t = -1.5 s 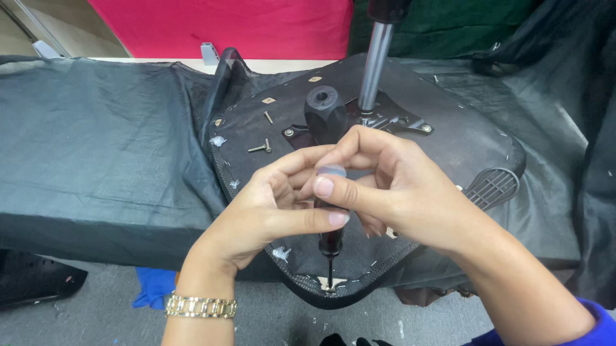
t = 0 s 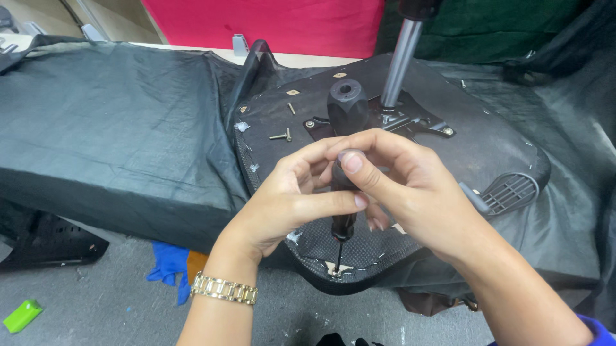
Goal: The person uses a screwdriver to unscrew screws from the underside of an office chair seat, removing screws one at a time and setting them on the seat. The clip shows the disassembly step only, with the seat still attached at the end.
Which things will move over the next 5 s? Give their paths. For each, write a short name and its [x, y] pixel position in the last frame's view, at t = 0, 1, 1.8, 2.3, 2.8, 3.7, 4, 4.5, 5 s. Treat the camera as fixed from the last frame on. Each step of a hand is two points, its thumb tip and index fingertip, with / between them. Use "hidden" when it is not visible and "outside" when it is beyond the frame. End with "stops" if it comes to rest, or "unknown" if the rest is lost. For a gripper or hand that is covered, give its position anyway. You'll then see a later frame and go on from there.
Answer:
black and red screwdriver: [344, 211] [365, 203] [370, 204] [368, 192] [393, 204] [410, 154] [396, 154] [354, 133] [287, 68]
black office chair seat with gas lift: [385, 156] [385, 156] [385, 156] [385, 156] [385, 156] [393, 163] [386, 161] [372, 156] [352, 140]
brass-colored screw: [277, 136] [277, 136] [277, 136] [277, 136] [277, 136] [277, 136] [277, 136] [277, 136] [270, 115]
brass-colored screw: [337, 272] [375, 260] [377, 241] [376, 241] [395, 238] hidden hidden hidden hidden
left hand: [357, 199]/[365, 146] [366, 187]/[372, 127] [348, 207]/[389, 144] [342, 143]/[380, 109] [341, 157]/[345, 154] [280, 151]/[252, 158] [275, 142]/[250, 145] [268, 136]/[246, 136] [269, 111]/[264, 96]
right hand: [350, 157]/[330, 159] [367, 166]/[343, 158] [379, 202]/[354, 167] [365, 181]/[365, 152] [361, 206]/[388, 176] [398, 90]/[417, 75] [387, 91]/[421, 71] [344, 76]/[368, 62] [290, 39]/[301, 22]

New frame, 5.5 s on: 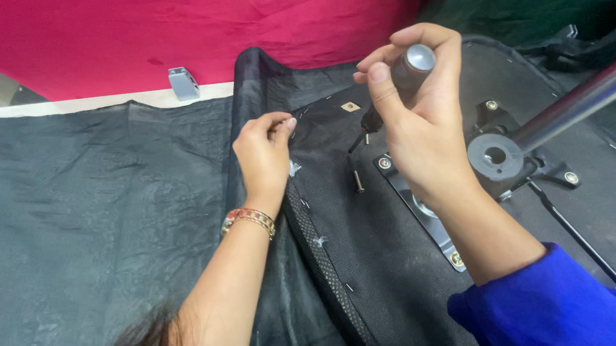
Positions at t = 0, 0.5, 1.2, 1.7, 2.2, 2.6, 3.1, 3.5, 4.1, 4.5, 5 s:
black and red screwdriver: [387, 100] [361, 86] [314, 65] [288, 53] [264, 51] [260, 61] [264, 49] [253, 60] [265, 57] [278, 63] [272, 60]
brass-colored screw: [312, 161] [282, 132] [276, 131] [277, 131] [278, 132] [280, 130] [282, 127] [283, 125] [280, 128] [280, 130] [276, 132]
left hand: [292, 124]/[287, 120] [283, 129]/[286, 122] [281, 131]/[278, 121] [282, 133]/[278, 122] [284, 135]/[283, 125] [284, 134]/[281, 123] [292, 126]/[282, 117] [291, 131]/[281, 126] [287, 132]/[283, 125] [290, 133]/[286, 125] [282, 136]/[279, 118]
right hand: [372, 63]/[397, 37] [356, 42]/[375, 24] [309, 15]/[330, 8] [271, 27]/outside [245, 34]/outside [251, 65]/outside [243, 44]/outside [255, 50]/[224, 1] [261, 42]/outside [254, 33]/outside [258, 38]/outside

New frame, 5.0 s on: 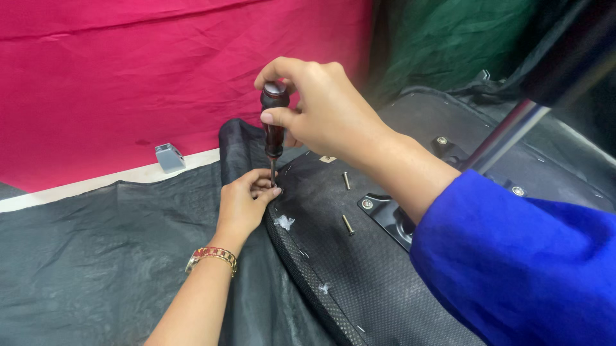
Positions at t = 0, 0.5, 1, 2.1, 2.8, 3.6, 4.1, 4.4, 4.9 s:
black and red screwdriver: [274, 133] [265, 133] [262, 131] [253, 135] [262, 137] [256, 137] [258, 138] stops
brass-colored screw: [274, 187] [268, 191] [271, 191] [269, 191] stops
left hand: [278, 190]/[274, 175] [268, 206]/[253, 186] [269, 211]/[267, 181] [269, 147]/[270, 135] [279, 146]/[266, 134] [275, 142]/[263, 131] [276, 141]/[267, 134] [282, 143]/[268, 135] [281, 143]/[266, 134]
right hand: [264, 119]/[265, 90] [270, 116]/[247, 86] [261, 121]/[249, 75] [256, 126]/[232, 81] [248, 120]/[247, 85] [247, 110]/[232, 87] [246, 114]/[223, 89] [243, 120]/[245, 90] [252, 120]/[248, 90]

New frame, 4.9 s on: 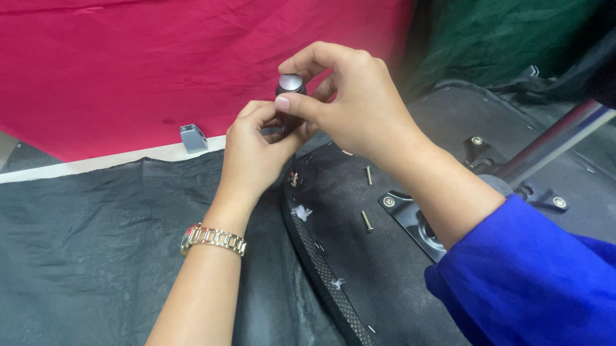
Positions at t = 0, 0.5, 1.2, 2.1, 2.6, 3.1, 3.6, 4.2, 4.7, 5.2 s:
black and red screwdriver: [292, 123] [296, 117] [298, 118] [295, 121] [303, 117] [296, 113] [293, 112] [291, 116] [296, 119] [287, 122]
left hand: [313, 127]/[297, 116] [312, 126]/[300, 110] [311, 125]/[294, 99] [314, 124]/[301, 99] [314, 125]/[295, 108] [307, 120]/[300, 106] [306, 126]/[294, 107] [311, 126]/[299, 103] [315, 131]/[305, 114] [307, 127]/[296, 118]
right hand: [287, 100]/[285, 68] [290, 94]/[289, 61] [297, 98]/[286, 67] [285, 98]/[286, 67] [288, 92]/[294, 66] [304, 83]/[294, 58] [292, 80]/[283, 56] [283, 83]/[293, 61] [279, 87]/[289, 69] [279, 102]/[282, 65]

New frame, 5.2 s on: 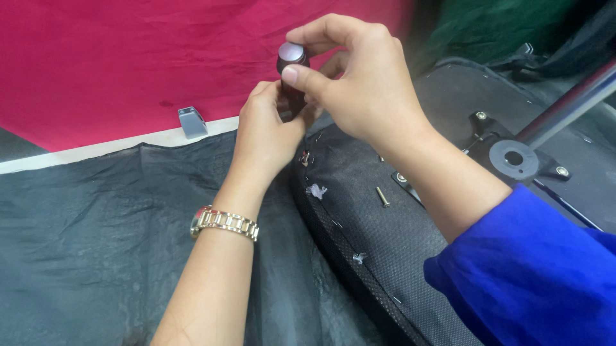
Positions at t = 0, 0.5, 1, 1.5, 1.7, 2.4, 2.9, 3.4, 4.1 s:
left hand: [316, 104]/[304, 95] [323, 103]/[302, 87] [308, 96]/[289, 74] [311, 94]/[292, 78] [313, 98]/[294, 74] [312, 102]/[295, 78] [315, 92]/[299, 64] [305, 83]/[286, 59] [308, 84]/[297, 70]
right hand: [291, 74]/[294, 34] [293, 75]/[299, 37] [288, 71]/[287, 31] [296, 62]/[289, 29] [282, 72]/[295, 34] [282, 74]/[281, 40] [287, 58]/[323, 35] [297, 53]/[295, 25] [293, 57]/[308, 34]

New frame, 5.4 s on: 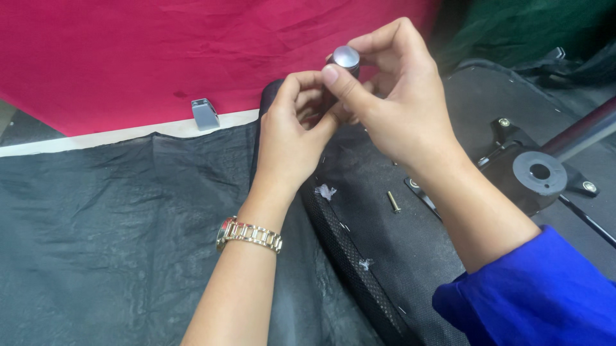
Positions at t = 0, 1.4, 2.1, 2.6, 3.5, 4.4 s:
black and red screwdriver: [333, 96] [337, 93] [326, 91] [332, 88] [347, 102] [336, 99]
left hand: [349, 100]/[326, 78] [351, 99]/[329, 75] [342, 84]/[316, 65] [357, 88]/[328, 59] [369, 107]/[339, 81] [341, 100]/[332, 77]
right hand: [330, 67]/[357, 43] [341, 63]/[359, 38] [337, 58]/[325, 26] [346, 53]/[335, 26] [350, 64]/[370, 45] [349, 78]/[343, 43]

